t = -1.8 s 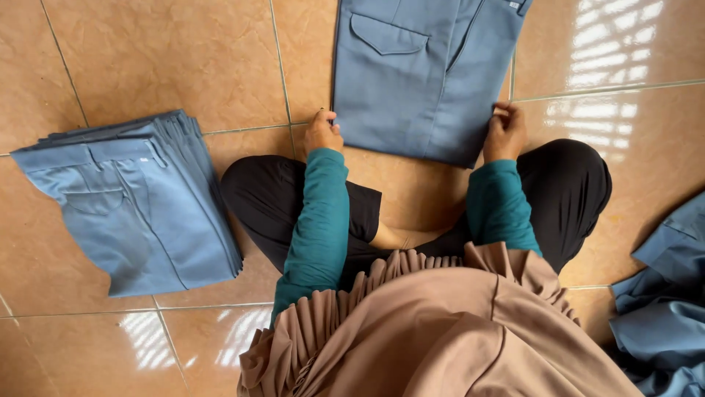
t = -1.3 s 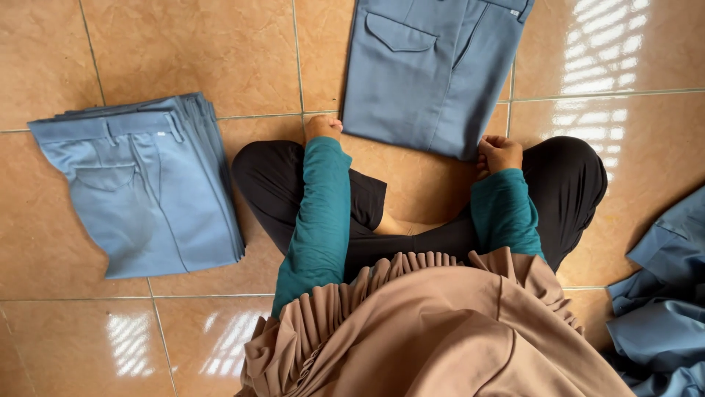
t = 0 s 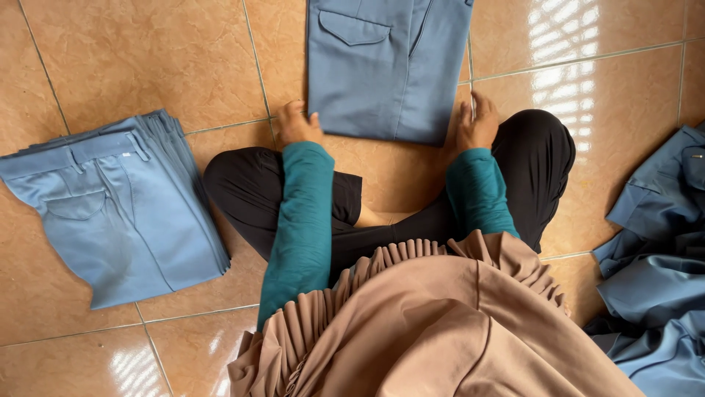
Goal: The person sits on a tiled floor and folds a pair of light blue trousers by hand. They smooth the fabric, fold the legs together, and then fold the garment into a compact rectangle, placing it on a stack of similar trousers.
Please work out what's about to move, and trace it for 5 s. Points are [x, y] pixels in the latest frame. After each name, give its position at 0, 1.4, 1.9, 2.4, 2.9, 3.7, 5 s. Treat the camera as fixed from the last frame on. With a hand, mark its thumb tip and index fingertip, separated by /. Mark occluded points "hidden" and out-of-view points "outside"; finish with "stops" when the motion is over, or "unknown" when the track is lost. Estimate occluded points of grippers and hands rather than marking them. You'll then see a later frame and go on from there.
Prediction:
folded light blue trousers: [386, 57] [392, 60] [391, 57] [394, 58] [394, 52] [100, 214] [102, 240]
left hand: [314, 114]/[301, 104] [338, 81]/[309, 72] [339, 83]/[324, 80] [349, 65]/[322, 65] [350, 55]/[330, 65] [55, 226]/[53, 236] [106, 170]/[85, 154]
right hand: [467, 99]/[474, 87] [479, 81]/[496, 67] [420, 91]/[415, 84] [437, 69]/[460, 57] [430, 56]/[445, 50] [125, 214]/[122, 182] [124, 167]/[114, 142]

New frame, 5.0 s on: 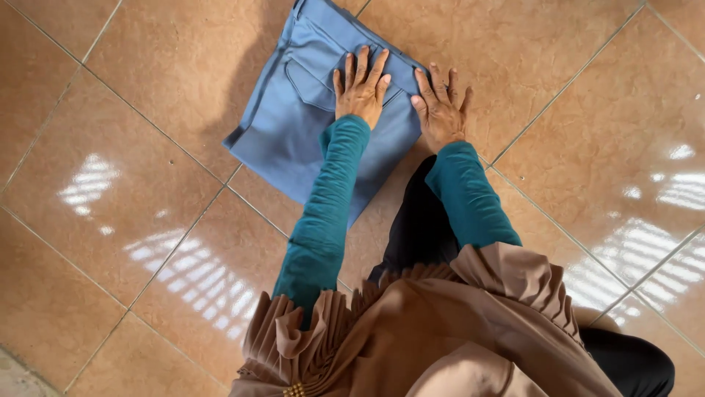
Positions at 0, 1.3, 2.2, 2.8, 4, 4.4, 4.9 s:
folded light blue trousers: [325, 116] [340, 119] [349, 116] stops
left hand: [386, 76]/[385, 51] [388, 83]/[380, 53] [467, 121]/[472, 92] [533, 160]/[539, 134] [684, 394]/[701, 384] outside outside
right hand: [414, 96]/[419, 70] [440, 115]/[462, 84] [481, 130]/[506, 107] [539, 165]/[564, 147] outside outside outside

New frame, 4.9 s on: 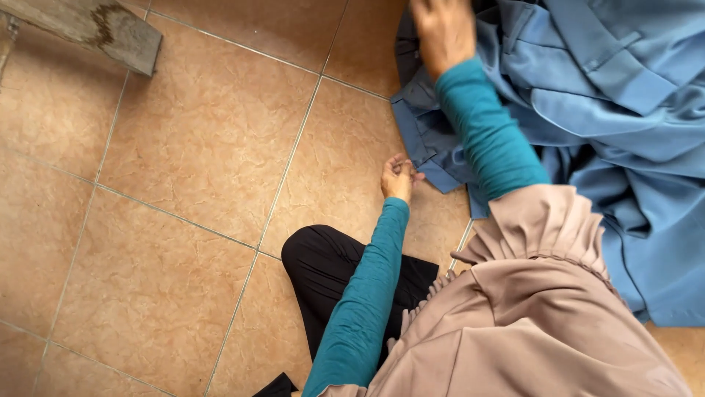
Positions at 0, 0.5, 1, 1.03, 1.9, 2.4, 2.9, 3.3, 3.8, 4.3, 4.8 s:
light blue trousers: [485, 72] [453, 66] [384, 120] [378, 124] [325, 145] [268, 214] [241, 251] [211, 302] [203, 350] [210, 346] [174, 356]
left hand: [407, 160]/[403, 156] [414, 107]/[420, 117] [305, 156]/[308, 159] [300, 158]/[305, 160] [208, 178]/[208, 191] [191, 271]/[220, 251] [184, 312]/[200, 314] [168, 358]/[206, 356] outside outside/[200, 386] outside/[147, 389]
right hand: [426, 13]/[418, 3] [423, 44]/[421, 31] [322, 141]/[320, 141] [317, 147]/[316, 148] [340, 140]/[318, 128] [238, 222]/[230, 223] [271, 271]/[239, 257] [223, 326]/[210, 328] [252, 268]/[234, 267] [256, 286]/[228, 282] [250, 305]/[254, 297]

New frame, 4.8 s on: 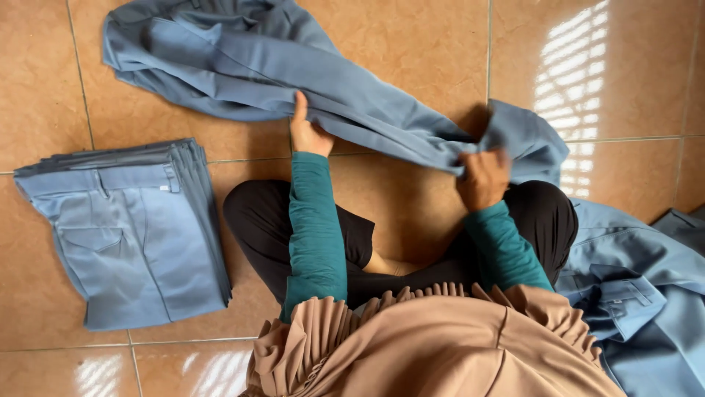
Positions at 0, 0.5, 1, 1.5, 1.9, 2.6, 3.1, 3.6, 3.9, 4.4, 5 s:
light blue trousers: [314, 88] [297, 96] [297, 79] [304, 86] [300, 85] [303, 86] [288, 88] [290, 80] [294, 63] [284, 76] [295, 80]
left hand: [296, 83]/[313, 85] [255, 117]/[258, 139] [274, 88]/[274, 87] [333, 126]/[327, 142] [346, 124]/[342, 134] [326, 115]/[327, 129] [323, 136]/[321, 145] [361, 108]/[359, 108] [350, 47]/[347, 41] [320, 124]/[317, 127] [371, 101]/[364, 80]
right hand: [456, 159]/[462, 159] [427, 158]/[448, 131] [486, 141]/[518, 111] [520, 135]/[526, 123] [468, 119]/[473, 111] [498, 161]/[501, 176] [498, 150]/[498, 156] [491, 153]/[507, 149] [534, 109]/[568, 81] [483, 140]/[497, 115] [527, 133]/[531, 121]

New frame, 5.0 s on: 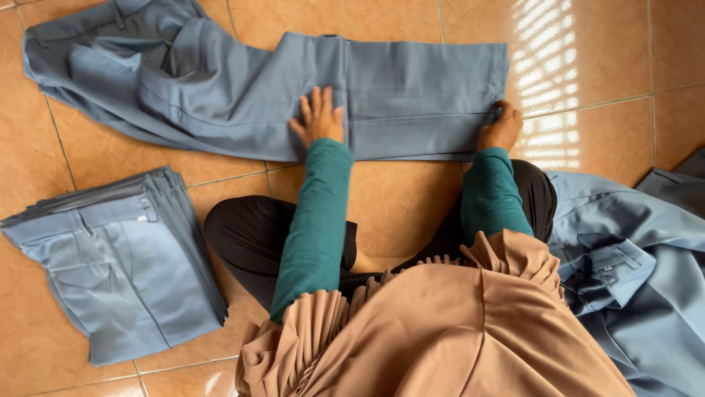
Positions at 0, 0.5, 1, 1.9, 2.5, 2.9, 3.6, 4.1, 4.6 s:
light blue trousers: [262, 99] [240, 120] [241, 119] [239, 122] [243, 118] [238, 115] [245, 109] [245, 113] [245, 118]
left hand: [338, 109]/[328, 89] [297, 141]/[290, 125] [325, 167]/[322, 153] [316, 174]/[318, 160] [350, 119]/[350, 95] [362, 98]/[365, 74] [364, 112]/[358, 87] [344, 118]/[334, 95] [340, 123]/[323, 103]
right hand: [497, 117]/[498, 105] [446, 123]/[456, 109] [448, 98]/[457, 95] [435, 121]/[453, 119] [401, 114]/[409, 91] [376, 95]/[382, 71] [390, 112]/[400, 88] [433, 119]/[442, 97] [454, 113]/[465, 103]

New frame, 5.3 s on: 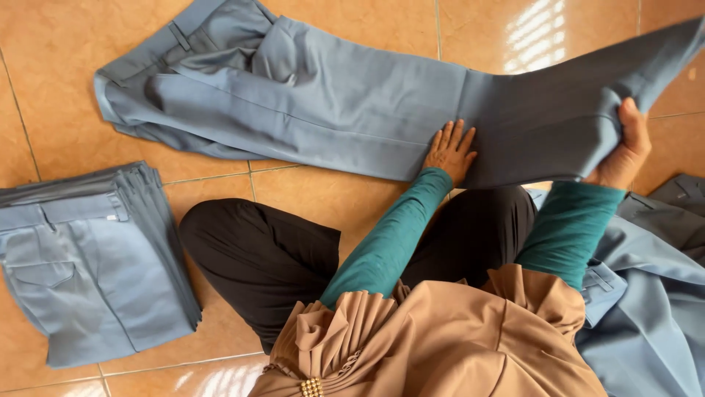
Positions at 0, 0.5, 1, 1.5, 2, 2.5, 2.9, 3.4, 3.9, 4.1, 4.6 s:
light blue trousers: [374, 110] [310, 102] [318, 101] [391, 92] [387, 100] [390, 102] [394, 96] [356, 82] [318, 100] [313, 97] [324, 98]
left hand: [475, 154]/[473, 128] [360, 126]/[379, 139] [366, 147]/[368, 146] [351, 137]/[358, 134] [262, 154]/[263, 149] [235, 123]/[264, 124] [300, 82]/[296, 95] [222, 95]/[211, 84] [142, 153]/[172, 138] [186, 131]/[191, 145] [185, 148]/[147, 171]
right hand: [622, 102]/[625, 86] [363, 96]/[375, 72] [375, 127]/[374, 103] [451, 104]/[446, 87] [256, 118]/[260, 103] [351, 118]/[352, 108] [382, 134]/[383, 120] [428, 74]/[434, 77] [249, 120]/[255, 75] [344, 119]/[355, 93] [373, 135]/[389, 111]

